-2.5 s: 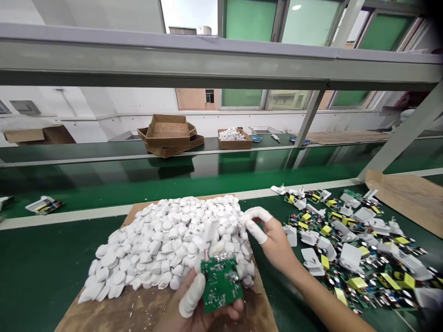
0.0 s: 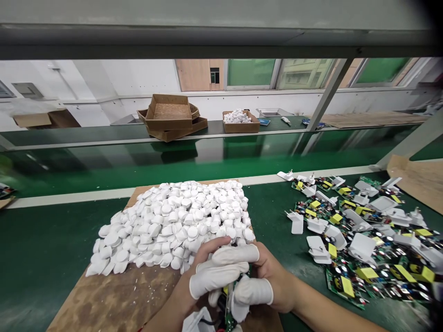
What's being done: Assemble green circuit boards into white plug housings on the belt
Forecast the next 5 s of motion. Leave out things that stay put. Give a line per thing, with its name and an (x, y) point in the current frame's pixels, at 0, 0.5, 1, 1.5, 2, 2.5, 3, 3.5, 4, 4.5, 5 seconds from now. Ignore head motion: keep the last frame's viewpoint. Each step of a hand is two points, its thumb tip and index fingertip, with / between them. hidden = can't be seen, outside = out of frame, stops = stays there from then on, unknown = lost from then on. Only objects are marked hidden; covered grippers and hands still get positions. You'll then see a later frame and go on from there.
green circuit board with white plug: (227, 304) (226, 304) (227, 291) (220, 280) (225, 297) (167, 241) (222, 275) (217, 306) (217, 325) (213, 323) (215, 330)
small white pad: (239, 306) (239, 301) (232, 291) (225, 271) (237, 286) (177, 236) hidden hidden hidden hidden hidden
small white pad: hidden hidden hidden hidden hidden hidden hidden (235, 293) (235, 312) (230, 314) hidden
left hand: (228, 266)/(224, 240) (225, 285)/(235, 267) (232, 327)/(239, 251) (223, 291)/(233, 248) (246, 306)/(244, 255) (193, 250)/(200, 228) (224, 287)/(232, 241) outside/(219, 233) outside/(233, 248) outside/(212, 237) outside/(237, 250)
right hand: (237, 307)/(213, 264) (242, 279)/(211, 256) (229, 282)/(201, 250) (225, 288)/(205, 236) outside/(201, 263) (231, 254)/(236, 253) (237, 236)/(247, 243) (249, 314)/(229, 288) outside/(214, 321) outside/(214, 289) outside

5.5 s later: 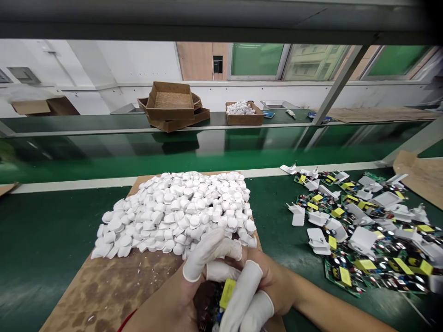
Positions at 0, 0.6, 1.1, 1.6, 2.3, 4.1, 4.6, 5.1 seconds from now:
green circuit board with white plug: (221, 307) (217, 271) (211, 265) (179, 270) (181, 160) (140, 166) stops
green circuit board with white plug: (345, 277) (345, 277) (345, 277) (345, 277) (345, 277) (162, 203) (186, 240) (178, 291)
small white pad: hidden (228, 262) (223, 258) (209, 262) hidden hidden hidden hidden
left hand: outside/(241, 250) (224, 323)/(202, 226) (221, 304)/(200, 217) (205, 311)/(176, 199) (212, 154)/(201, 163) (128, 183)/(156, 173) (168, 249)/(185, 219) (158, 303)/(206, 258)
right hand: outside/(198, 290) (234, 272)/(224, 240) (237, 256)/(212, 243) (260, 232)/(221, 229) (216, 270)/(232, 277) (221, 253)/(213, 247) (224, 247)/(219, 254) (223, 254)/(210, 252)

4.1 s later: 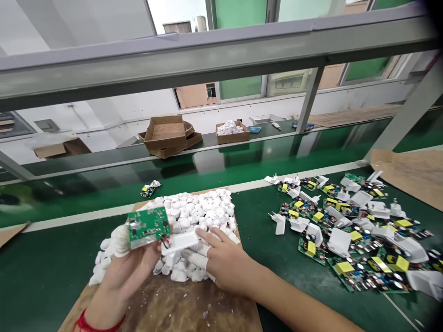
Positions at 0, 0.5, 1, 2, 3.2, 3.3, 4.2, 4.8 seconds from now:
green circuit board with white plug: (148, 227) (158, 255) (146, 297) (186, 290) (182, 309) (181, 313) (190, 295) (191, 288)
small white pad: hidden hidden hidden (196, 286) (190, 314) (190, 317) (200, 291) (197, 287)
left hand: (119, 213)/(143, 201) (143, 264)/(161, 238) (128, 305)/(176, 270) outside/(201, 266) outside/(208, 281) outside/(208, 285) outside/(199, 269) outside/(200, 260)
right hand: (206, 270)/(200, 266) (208, 264)/(205, 272) (206, 271)/(194, 270) (193, 293)/(198, 271) outside/(176, 284) outside/(174, 284) (199, 268)/(196, 267) (191, 272)/(189, 287)

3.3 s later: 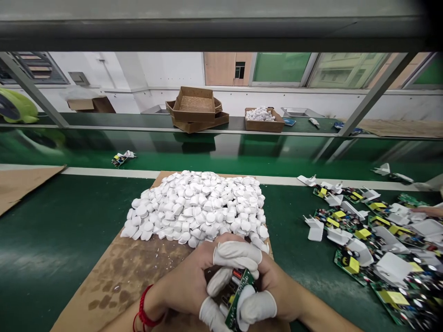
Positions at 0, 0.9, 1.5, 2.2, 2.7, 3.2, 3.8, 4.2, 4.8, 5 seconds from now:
green circuit board with white plug: (237, 299) (240, 279) (243, 274) (236, 267) (234, 261) (233, 259) (249, 229) (241, 256) (268, 316) (260, 299)
small white pad: (245, 305) (247, 277) (247, 274) (241, 261) (238, 255) (238, 254) hidden hidden hidden hidden
left hand: outside/(264, 277) (245, 331)/(250, 256) (255, 329)/(259, 248) (245, 308)/(243, 239) (243, 295)/(235, 229) (250, 288)/(240, 235) (231, 249)/(229, 218) (235, 260)/(244, 234) outside/(280, 313) outside/(272, 290)
right hand: outside/(222, 263) (254, 256)/(238, 250) (247, 259)/(228, 268) (240, 255)/(235, 274) (244, 258)/(244, 230) (246, 264)/(238, 254) (259, 239)/(242, 228) (248, 240)/(248, 260) (249, 225)/(232, 205) (246, 223)/(236, 202)

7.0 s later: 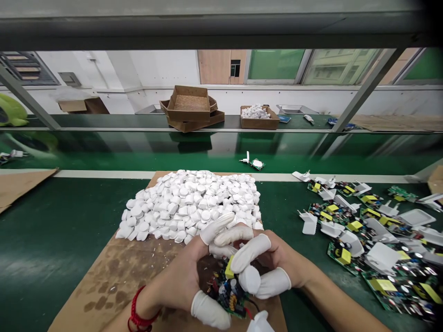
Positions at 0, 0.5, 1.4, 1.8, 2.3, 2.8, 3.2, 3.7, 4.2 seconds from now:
green circuit board with white plug: (230, 286) (231, 289) (228, 293) (231, 301) (233, 306) (231, 306) (236, 285) (232, 269) (226, 249)
small white pad: (249, 279) (248, 280) (241, 285) (249, 298) (249, 289) (248, 280) (248, 274) (243, 261) hidden
left hand: outside/(231, 220) outside/(233, 224) outside/(226, 220) outside/(236, 235) outside/(250, 253) outside/(250, 261) outside/(233, 222) (240, 294)/(233, 223) (229, 258)/(238, 229)
right hand: (262, 319)/(234, 274) (273, 309)/(245, 275) (254, 295)/(233, 273) outside/(226, 273) outside (274, 325)/outside (254, 261)/(217, 248) (251, 231)/(225, 230) (259, 210)/(239, 223)

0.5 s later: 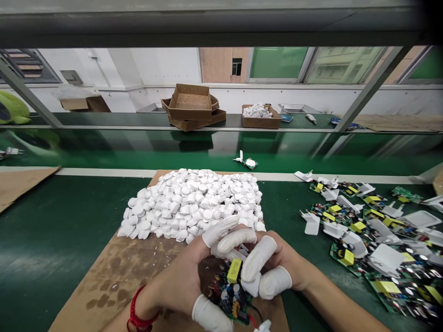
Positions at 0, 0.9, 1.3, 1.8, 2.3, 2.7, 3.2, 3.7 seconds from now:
green circuit board with white plug: (233, 289) (230, 293) (233, 301) (235, 306) (233, 306) (239, 285) (234, 268) (228, 249)
small white pad: (251, 281) (245, 286) (253, 299) (252, 289) (251, 281) (251, 274) (246, 261) hidden
left hand: outside/(236, 223) outside/(229, 220) outside/(238, 235) outside/(254, 253) outside/(253, 261) outside/(236, 222) (242, 294)/(236, 223) (231, 258)/(240, 228)
right hand: (277, 311)/(248, 276) (257, 296)/(236, 273) outside/(229, 273) outside (280, 328)/outside (257, 262)/(219, 248) (253, 231)/(227, 229) (262, 209)/(241, 223)

